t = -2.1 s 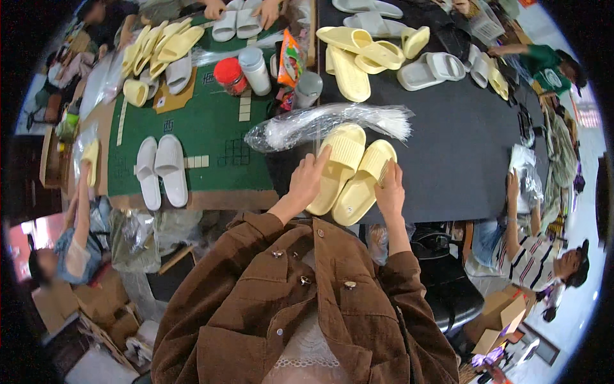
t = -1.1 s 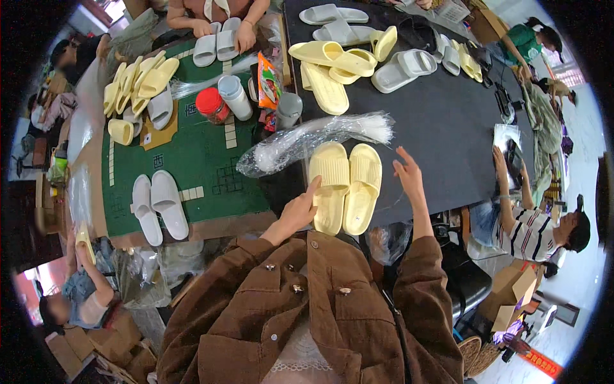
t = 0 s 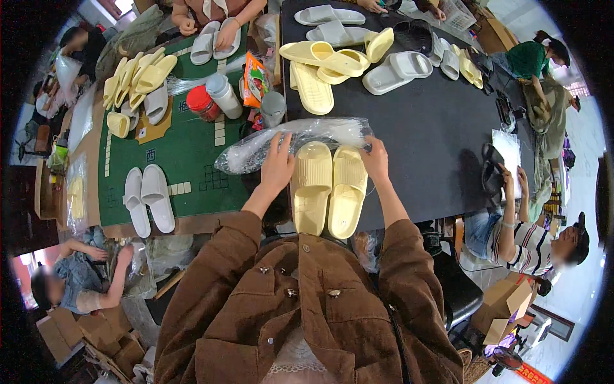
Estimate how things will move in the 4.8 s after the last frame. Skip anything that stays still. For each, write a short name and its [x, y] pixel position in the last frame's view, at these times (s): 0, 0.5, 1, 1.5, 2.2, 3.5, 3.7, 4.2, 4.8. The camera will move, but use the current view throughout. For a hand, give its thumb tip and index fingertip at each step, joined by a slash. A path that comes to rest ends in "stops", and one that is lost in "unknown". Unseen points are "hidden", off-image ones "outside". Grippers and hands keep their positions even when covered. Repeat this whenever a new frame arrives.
thin clear plastic tie: hidden [363, 148] [360, 164] [376, 188] [386, 204] hidden hidden hidden [331, 158]
left hand: [292, 156]/[291, 134] [301, 150]/[306, 127] [345, 199]/[341, 179] [342, 220]/[343, 205] [289, 221]/[290, 218] [337, 201]/[328, 198] [330, 205]/[323, 204] [331, 200]/[320, 201] [335, 192]/[321, 202]
right hand: [363, 148]/[367, 138] [367, 151]/[366, 144] [371, 166]/[371, 157] [381, 188]/[380, 183] [386, 209]/[385, 208] [322, 187]/[333, 190] [314, 195]/[330, 189] [329, 208]/[331, 196] [334, 157]/[343, 157]

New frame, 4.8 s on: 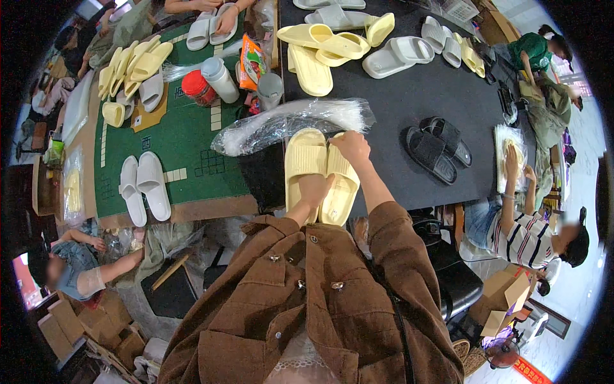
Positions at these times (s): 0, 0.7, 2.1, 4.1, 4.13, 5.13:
pair of yellow slippers: [323, 175] [323, 175] [323, 177] [326, 175] [326, 175] [231, 181]
left hand: [334, 176]/[320, 186] [334, 176]/[321, 187] [321, 136]/[322, 136] [326, 154]/[328, 141] [326, 161]/[329, 151] [246, 198]/[237, 198]
right hand: [333, 140]/[343, 140] [329, 134]/[331, 136] [334, 137]/[330, 135] [473, 134]/[463, 124] [486, 144]/[478, 134] [434, 119]/[444, 121]

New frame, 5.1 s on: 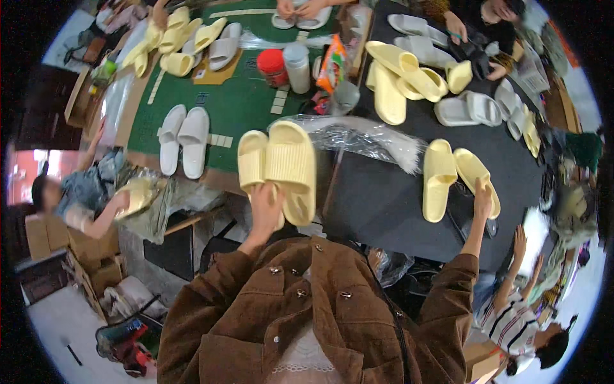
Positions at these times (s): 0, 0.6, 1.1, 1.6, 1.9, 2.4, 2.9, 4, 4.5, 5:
pair of yellow slippers: [278, 173] [234, 153] [202, 148] stops
pair of yellow slippers: [458, 180] [461, 181] [433, 197] [436, 210] [394, 232] [373, 203] [370, 202] [363, 204] [366, 204] [368, 205]
thin clear plastic tie: hidden hidden hidden hidden hidden hidden [435, 200] [408, 161] [421, 167] [409, 217]
left hand: [282, 191]/[273, 188] [237, 159]/[233, 159] [208, 155]/[196, 146] [266, 164]/[265, 151] [297, 178]/[301, 166] [361, 209]/[375, 184] [372, 212]/[395, 200] [360, 210]/[385, 203] [364, 205]/[384, 196] [377, 205]/[391, 189]
right hand: [480, 181]/[487, 186] [455, 177]/[467, 179] [434, 202]/[448, 195] [442, 210]/[445, 206] [402, 233]/[405, 227] [396, 217]/[402, 208] [475, 211]/[471, 191] [408, 166]/[414, 161] [425, 170]/[427, 169] [418, 224]/[411, 210]

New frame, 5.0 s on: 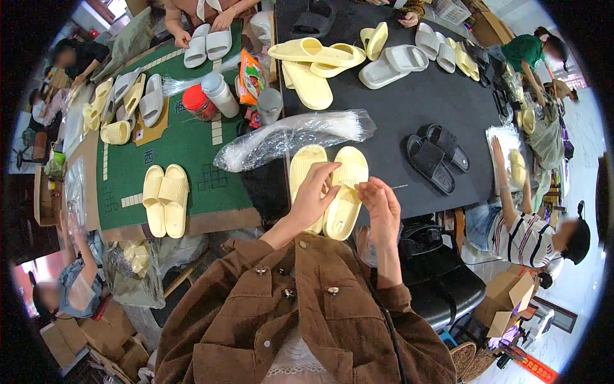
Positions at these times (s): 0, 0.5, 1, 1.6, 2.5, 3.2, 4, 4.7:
thin clear plastic tie: [369, 186] [364, 196] [334, 227] hidden hidden hidden hidden hidden
left hand: [336, 188]/[342, 168] [313, 199]/[318, 194] [303, 235]/[311, 227] [336, 209]/[322, 187] [338, 189]/[323, 196] [332, 193]/[320, 203] [331, 193]/[318, 202] [329, 202]/[319, 197]
right hand: [380, 188]/[369, 179] [425, 202]/[426, 182] [361, 217]/[360, 212] [334, 193]/[334, 188] [360, 178]/[357, 175] [335, 156]/[338, 155] [335, 149]/[336, 147] [323, 152]/[323, 150]

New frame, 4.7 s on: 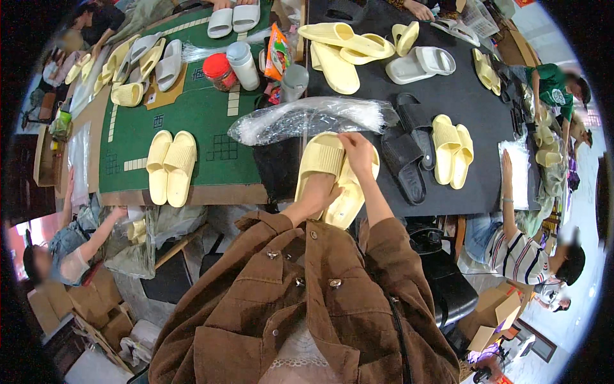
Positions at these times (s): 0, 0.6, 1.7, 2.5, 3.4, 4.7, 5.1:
left hand: [341, 188]/[331, 182] [342, 156]/[345, 148] [338, 149]/[340, 144] [343, 153]/[342, 151] [341, 153]/[340, 146] [333, 196]/[341, 178] [332, 194]/[333, 179]
right hand: [342, 137]/[342, 135] [348, 150]/[344, 146] [356, 153]/[354, 148] [350, 156]/[351, 150] [347, 152]/[348, 146] [434, 171]/[443, 163] [423, 155]/[417, 136]

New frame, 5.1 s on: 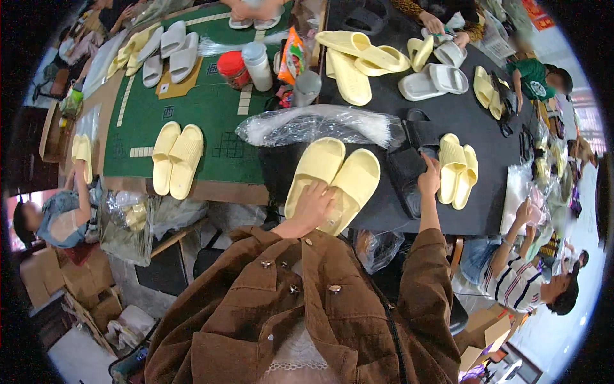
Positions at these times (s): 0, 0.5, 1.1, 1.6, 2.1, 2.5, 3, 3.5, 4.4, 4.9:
pair of yellow slippers: [332, 186] [216, 178] [194, 154] [187, 158] stops
pair of black slippers: [413, 159] [408, 172] [392, 197] [364, 201] [350, 175] stops
thin clear plastic tie: hidden hidden hidden hidden hidden [417, 188] [361, 189] [350, 190] [347, 219] hidden
left hand: [333, 203]/[335, 189] [222, 183]/[222, 184] [206, 158]/[198, 151] [225, 170]/[221, 157] [327, 185]/[333, 157] [331, 171]/[340, 151] [327, 176]/[338, 169] [342, 194]/[344, 190] [298, 177]/[308, 176] [327, 181]/[327, 175]
right hand: [428, 172]/[423, 153] [423, 186]/[420, 168] [405, 200]/[413, 187] [376, 204]/[379, 197] [359, 192]/[365, 179] [432, 190]/[427, 185] [380, 190]/[378, 186] [370, 186]/[369, 183] [391, 204]/[391, 201] [354, 186]/[364, 173]

